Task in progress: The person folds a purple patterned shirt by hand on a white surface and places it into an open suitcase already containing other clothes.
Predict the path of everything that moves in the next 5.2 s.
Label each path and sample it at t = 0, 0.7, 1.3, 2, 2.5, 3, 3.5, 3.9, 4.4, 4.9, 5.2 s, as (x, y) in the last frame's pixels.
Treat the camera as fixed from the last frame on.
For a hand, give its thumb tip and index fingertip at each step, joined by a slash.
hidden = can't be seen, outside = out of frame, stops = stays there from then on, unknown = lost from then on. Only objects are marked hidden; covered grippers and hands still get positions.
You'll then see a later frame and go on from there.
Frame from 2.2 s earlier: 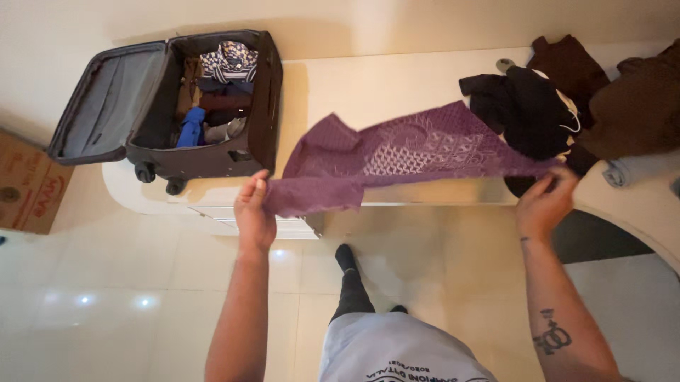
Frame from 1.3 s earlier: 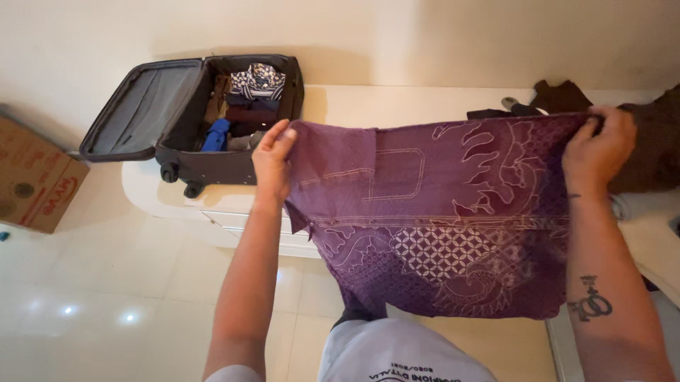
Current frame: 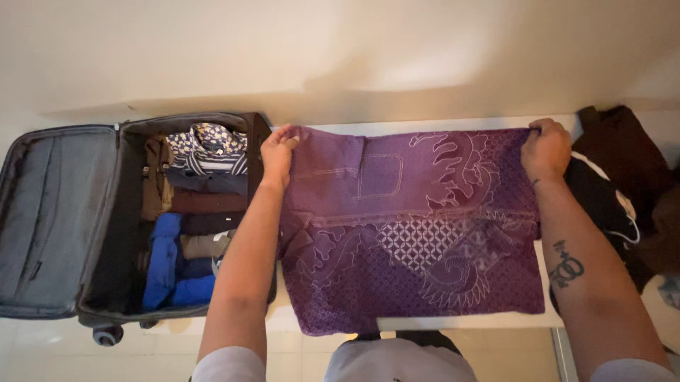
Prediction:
purple patterned shirt: (412, 223) (412, 215) (408, 220) (400, 235) (404, 242) (409, 250) (411, 258) (410, 257) (408, 258) (410, 261) (415, 269)
left hand: (298, 141)/(291, 126) (322, 151)/(302, 123) (367, 277)/(355, 253) (325, 295)/(310, 270) (309, 309)/(292, 286) (333, 328)/(312, 305) (336, 342)/(312, 319) (306, 361)/(269, 365) (324, 356)/(303, 342) outside/(314, 381) outside/(292, 377)
right hand: (535, 130)/(534, 129) (495, 131)/(505, 110) (383, 280)/(382, 252) (440, 283)/(451, 255) (493, 297)/(508, 272) (482, 305)/(487, 279) (493, 280)/(507, 255) (496, 340)/(502, 311) (524, 344)/(521, 321) (532, 340)/(532, 332) (540, 329)/(541, 324)

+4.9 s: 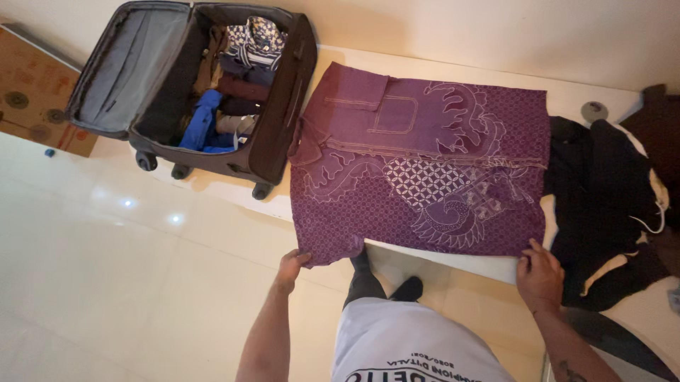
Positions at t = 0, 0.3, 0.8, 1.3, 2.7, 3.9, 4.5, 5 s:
purple patterned shirt: (421, 164) (421, 163) (424, 142) (424, 136) (431, 144) (428, 153) (433, 153) (438, 155)
left hand: (309, 254)/(311, 253) (295, 241)/(293, 232) (298, 168)/(300, 159) (311, 130)/(313, 122) (308, 177)/(301, 172) (391, 202)/(388, 177) (373, 199)/(367, 177) (367, 194)/(354, 179)
right hand: (523, 259)/(526, 253) (533, 246)/(536, 244) (551, 200)/(560, 196) (551, 165)/(561, 158) (557, 207)/(557, 214) (411, 207)/(421, 185) (426, 207)/(442, 182) (457, 208)/(474, 183)

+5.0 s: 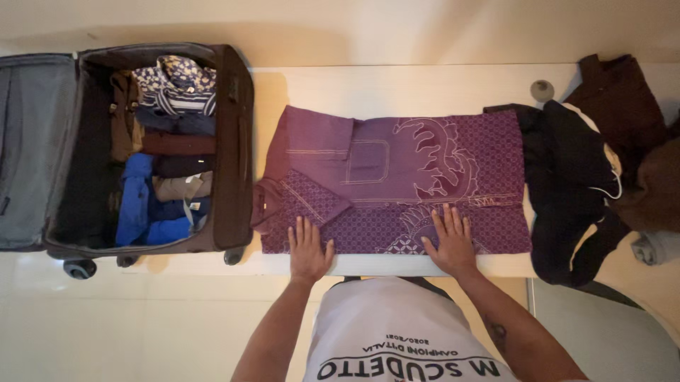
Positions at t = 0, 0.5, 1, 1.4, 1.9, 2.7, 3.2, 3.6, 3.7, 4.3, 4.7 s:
purple patterned shirt: (395, 186) (400, 184) (400, 186) (400, 199) (388, 212) (384, 208) (381, 205) (376, 210) (372, 213) (384, 209) (385, 204)
left hand: (331, 241)/(312, 224) (333, 239)/(311, 218) (313, 244)/(292, 220) (296, 245)/(276, 225) (280, 239)/(284, 236) (271, 230)/(275, 229) (270, 250)/(263, 248) (269, 254)/(265, 242) (280, 255)/(278, 234) (297, 245)/(284, 219) (301, 242)/(288, 215)
right hand: (424, 239)/(436, 209) (458, 236)/(470, 208) (475, 236)/(488, 208) (439, 241)/(447, 221) (318, 238)/(321, 244) (329, 235)/(328, 239) (328, 245)/(337, 251) (324, 248)/(343, 238) (314, 249)/(327, 228) (330, 248)/(333, 216) (359, 243)/(362, 212)

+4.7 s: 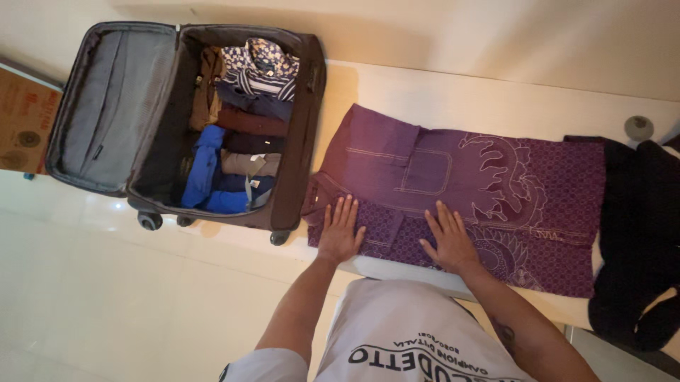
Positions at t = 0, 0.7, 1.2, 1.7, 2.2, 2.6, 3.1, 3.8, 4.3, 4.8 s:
purple patterned shirt: (455, 204) (474, 191) (473, 187) (476, 193) (475, 206) (480, 213) (479, 220) (477, 213) (462, 211) (467, 216)
black hoodie with white drawstring: (641, 233) (641, 233) (641, 233) (641, 233) (641, 233) (641, 233) (641, 233) (641, 233) (644, 199) (662, 214)
left hand: (362, 228)/(354, 201) (408, 180)/(393, 151) (432, 150)/(413, 122) (418, 141)/(416, 135) (404, 178)/(410, 165) (395, 218)/(403, 206) (387, 239)/(395, 226) (382, 186)/(376, 172) (385, 181)/(366, 155) (368, 166)/(354, 146)
right hand: (421, 239)/(428, 209) (529, 175)/(548, 151) (571, 149)/(581, 117) (580, 150)/(582, 142) (590, 180)/(594, 173) (589, 193)/(590, 185) (591, 216)/(595, 203) (594, 197)/(600, 185) (594, 171)/(611, 158) (604, 179)/(625, 168)

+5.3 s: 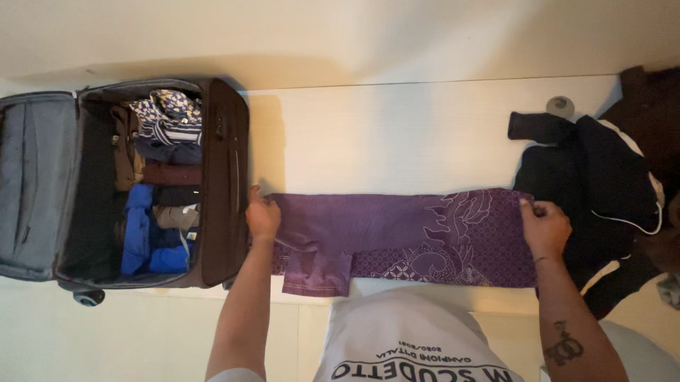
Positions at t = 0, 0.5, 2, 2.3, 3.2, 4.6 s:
purple patterned shirt: (397, 238) (399, 237) (392, 227) (392, 229) (392, 253) (367, 263)
left hand: (273, 202)/(257, 185) (271, 187)/(258, 179) (359, 216)/(348, 192) (345, 218)/(333, 194) (296, 288)/(282, 269) (268, 255)/(272, 237)
right hand: (526, 202)/(535, 210) (532, 209)/(539, 214) (406, 226)/(417, 198) (435, 224)/(448, 196) (410, 266)/(410, 239) (320, 252)/(333, 258)

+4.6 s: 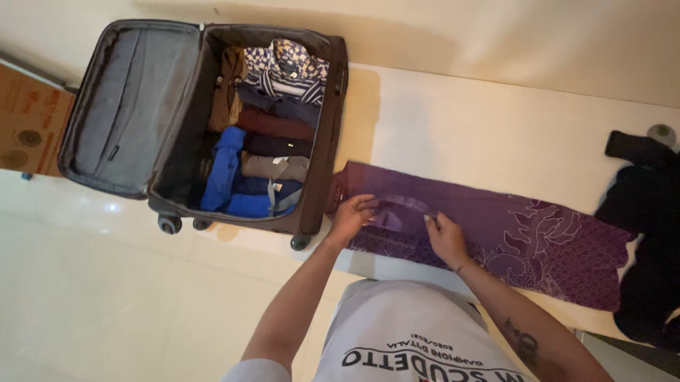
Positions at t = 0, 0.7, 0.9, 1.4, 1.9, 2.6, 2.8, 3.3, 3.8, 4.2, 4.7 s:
purple patterned shirt: (478, 233) (473, 224) (473, 224) (481, 225) (485, 224) (491, 192) (495, 175) (496, 176) (495, 174) (506, 184) (501, 175)
left hand: (371, 212)/(373, 197) (395, 203)/(385, 177) (392, 204)/(382, 177) (398, 201)/(388, 172) (402, 198)/(393, 169) (419, 148)/(420, 119) (427, 127)/(432, 99) (434, 128)/(445, 98) (549, 278)/(545, 243) (557, 293)/(569, 264) (530, 274)/(525, 262)
right hand: (426, 217)/(436, 226) (403, 212)/(410, 188) (412, 213)/(419, 187) (473, 217)/(485, 192) (529, 233)/(546, 209) (536, 223)/(560, 208) (534, 214)/(561, 201) (534, 212)/(562, 199) (563, 241)/(560, 218) (580, 271)/(573, 232) (586, 256)/(567, 240)

